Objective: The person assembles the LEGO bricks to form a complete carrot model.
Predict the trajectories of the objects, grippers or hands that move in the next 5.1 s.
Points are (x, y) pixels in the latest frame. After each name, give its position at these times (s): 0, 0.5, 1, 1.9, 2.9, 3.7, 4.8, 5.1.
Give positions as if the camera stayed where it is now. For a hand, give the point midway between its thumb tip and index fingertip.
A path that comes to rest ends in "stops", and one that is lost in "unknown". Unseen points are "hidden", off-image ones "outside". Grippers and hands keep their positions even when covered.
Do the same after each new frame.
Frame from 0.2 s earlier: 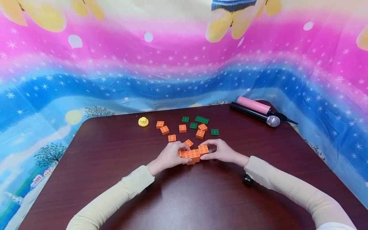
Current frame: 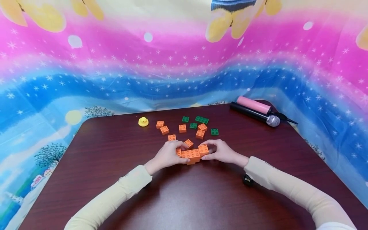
small orange LEGO brick: (172, 137) (172, 137) (172, 137) (172, 138) (185, 149) stops
left hand: (186, 155) (183, 153) (168, 130) (170, 139) (182, 151) stops

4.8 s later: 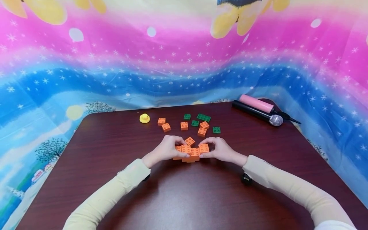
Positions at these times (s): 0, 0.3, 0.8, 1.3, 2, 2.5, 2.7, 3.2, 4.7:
right hand: (196, 150) (196, 150) (196, 150) (196, 150) (196, 150) (195, 143) (195, 138) (188, 140) (193, 140)

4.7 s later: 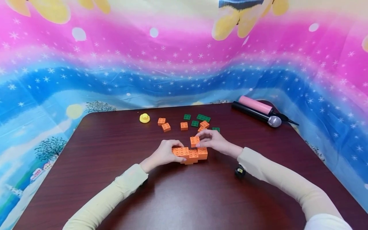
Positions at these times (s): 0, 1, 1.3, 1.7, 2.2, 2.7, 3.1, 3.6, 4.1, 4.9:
small orange LEGO brick: (185, 152) (186, 152) (186, 152) (186, 152) (186, 152) (186, 152) (186, 152) (188, 151) stops
small orange LEGO brick: (195, 141) (194, 151) (194, 151) (194, 151) (194, 151) (194, 152) (195, 151) (197, 150) stops
left hand: (183, 155) (183, 155) (183, 155) (183, 155) (183, 155) (184, 155) (183, 155) (185, 154) (189, 152) (163, 127)
right hand: (193, 140) (191, 151) (189, 152) (189, 152) (190, 152) (189, 152) (189, 152) (194, 150) (197, 149) (197, 149)

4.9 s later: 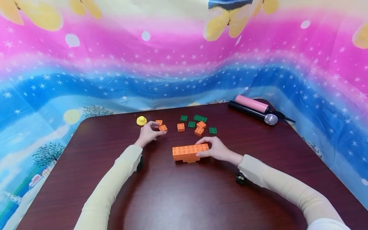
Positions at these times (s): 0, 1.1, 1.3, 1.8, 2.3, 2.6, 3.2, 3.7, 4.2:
small orange LEGO brick: (163, 129) (168, 130) (172, 131) (180, 145) stops
left hand: (160, 128) (165, 130) (169, 132) (177, 146) (177, 148) (178, 148) stops

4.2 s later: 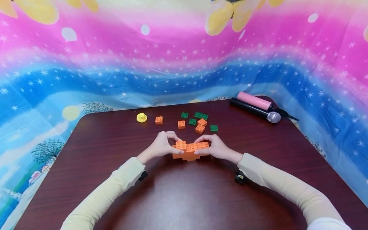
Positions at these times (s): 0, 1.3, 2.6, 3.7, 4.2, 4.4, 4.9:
small orange LEGO brick: (200, 129) (200, 129) (200, 129) (197, 128) (194, 134) (194, 139) (192, 144)
right hand: (191, 147) (194, 146) (199, 127) (194, 127) (192, 134) (192, 138) (189, 144)

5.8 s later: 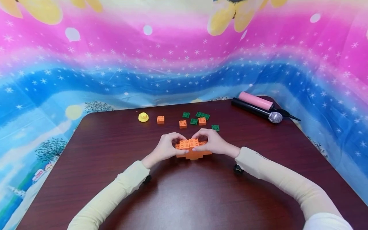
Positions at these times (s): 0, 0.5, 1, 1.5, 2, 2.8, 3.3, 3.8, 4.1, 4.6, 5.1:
small orange LEGO brick: (202, 121) (202, 121) (202, 121) (202, 121) (202, 121) (202, 121) (201, 121) (200, 121) (198, 123) (202, 134) (202, 141)
right hand: (190, 145) (189, 145) (189, 145) (191, 145) (192, 144) (200, 118) (199, 121) (198, 121) (195, 123) (198, 134) (198, 140)

